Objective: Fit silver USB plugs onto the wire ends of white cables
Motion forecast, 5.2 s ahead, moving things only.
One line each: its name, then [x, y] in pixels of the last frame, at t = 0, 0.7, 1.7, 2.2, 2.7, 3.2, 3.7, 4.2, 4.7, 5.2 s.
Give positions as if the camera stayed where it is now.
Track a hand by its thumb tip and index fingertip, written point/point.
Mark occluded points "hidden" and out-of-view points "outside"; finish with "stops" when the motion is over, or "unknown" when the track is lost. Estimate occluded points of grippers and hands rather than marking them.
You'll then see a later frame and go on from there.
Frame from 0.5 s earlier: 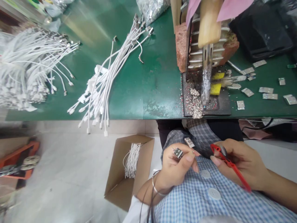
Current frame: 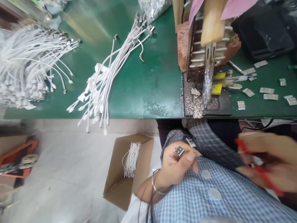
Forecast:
red-handled scissors: [223, 161] [217, 160] [217, 165] hidden hidden hidden hidden hidden hidden hidden
white cables with silver USB plugs: [182, 152] [183, 156] [182, 153] [183, 153] [191, 154] [190, 150] [192, 148] [187, 130] [188, 119] [187, 115]
left hand: [191, 155]/[198, 157] [191, 160]/[198, 166] [191, 159]/[197, 161] [193, 156]/[198, 157] [204, 159]/[202, 158] [203, 154]/[200, 153] [203, 149]/[201, 153] [204, 132]/[194, 137] [204, 121]/[196, 124] [202, 117]/[196, 121]

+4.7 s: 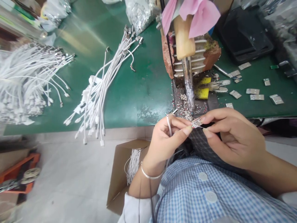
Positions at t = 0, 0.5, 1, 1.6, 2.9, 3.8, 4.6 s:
white cables with silver USB plugs: [178, 127] [177, 123] [177, 120] [176, 120] [176, 121] [176, 124] [176, 124]
left hand: [192, 128]/[186, 131] [190, 124]/[185, 128] [193, 120]/[185, 124] [191, 120]/[185, 123] [190, 122]/[185, 125] stops
right hand: [207, 132]/[210, 138] [206, 127]/[207, 132] [205, 123]/[206, 129] [203, 125]/[204, 128] [201, 126]/[203, 130] stops

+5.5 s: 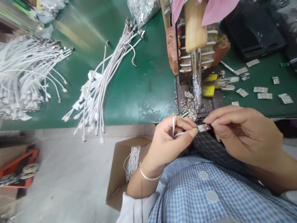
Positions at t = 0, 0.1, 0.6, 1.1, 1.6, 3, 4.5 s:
white cables with silver USB plugs: [182, 131] [182, 133] [182, 133] [180, 128] [181, 122] [181, 122] [181, 125]
left hand: [199, 131]/[194, 136] [199, 132]/[195, 137] [199, 132]/[193, 137] [196, 127]/[188, 132] [195, 119]/[188, 124] [197, 120]/[187, 124] [195, 123]/[188, 127]
right hand: [212, 124]/[210, 130] [209, 126]/[207, 131] [209, 125]/[207, 132] [208, 125]/[208, 134] [209, 122]/[213, 128] [207, 122]/[211, 126] [206, 126]/[209, 129]

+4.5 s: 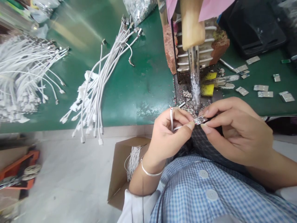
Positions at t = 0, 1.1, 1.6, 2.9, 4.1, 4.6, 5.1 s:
white cables with silver USB plugs: [180, 126] [186, 149] [184, 148] [184, 128] [184, 129] [183, 130] [183, 135]
left hand: [195, 124]/[187, 128] [201, 148]/[198, 154] [200, 146]/[196, 152] [192, 121]/[190, 126] [192, 123]/[191, 127] [192, 126]/[191, 129] [193, 131]/[192, 135]
right hand: [205, 126]/[208, 130] [216, 147]/[214, 151] [214, 141]/[215, 138] [207, 122]/[211, 128] [207, 119]/[211, 128] [205, 124]/[209, 129] [211, 130]/[213, 138]

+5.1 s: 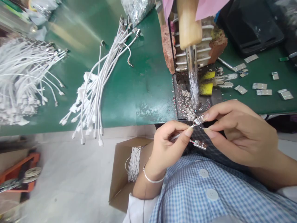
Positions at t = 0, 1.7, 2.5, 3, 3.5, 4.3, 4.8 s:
red-handled scissors: hidden [268, 144] [231, 150] [228, 149] [227, 149] stops
white cables with silver USB plugs: [182, 135] [191, 149] [190, 155] stops
left hand: [193, 130]/[192, 134] [199, 141]/[197, 148] [200, 148]/[197, 155] [199, 150]/[198, 156] [199, 149]/[197, 156] [201, 148]/[197, 155] [203, 151]/[198, 156]
right hand: [210, 129]/[212, 137] [248, 144]/[240, 132] [233, 142]/[215, 143] [229, 142]/[214, 143] unknown

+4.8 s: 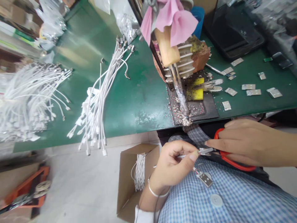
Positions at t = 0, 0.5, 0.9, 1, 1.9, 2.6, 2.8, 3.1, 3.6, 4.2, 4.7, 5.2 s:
red-handled scissors: [223, 152] [221, 161] [240, 162] [223, 160] [222, 159] [222, 161] [222, 160] [220, 161] [243, 163] [222, 162] [221, 162] [266, 143]
white cables with silver USB plugs: [187, 160] [188, 168] [185, 171] [186, 174] [189, 170] [189, 170] [188, 170] [188, 171] [188, 173] [189, 174] [190, 174] [187, 173]
left hand: [199, 155]/[197, 160] [199, 164]/[201, 168] [191, 165]/[191, 171] [196, 167]/[195, 173] [199, 163]/[198, 167] [200, 163]/[199, 168] [199, 164]/[198, 168] [199, 165]/[198, 170] [195, 167]/[195, 173] [201, 170]/[198, 174] [201, 171]/[201, 174] [196, 168]/[198, 171]
right hand: [223, 146]/[208, 146] [215, 150]/[204, 153] [226, 147]/[221, 149] [220, 152]/[210, 156] [220, 150]/[210, 152] [219, 152]/[207, 154] [217, 152]/[208, 154] [216, 151]/[205, 154] [227, 151]/[216, 155] [220, 151]/[208, 154] [218, 154]/[207, 157] [236, 150]/[229, 145]

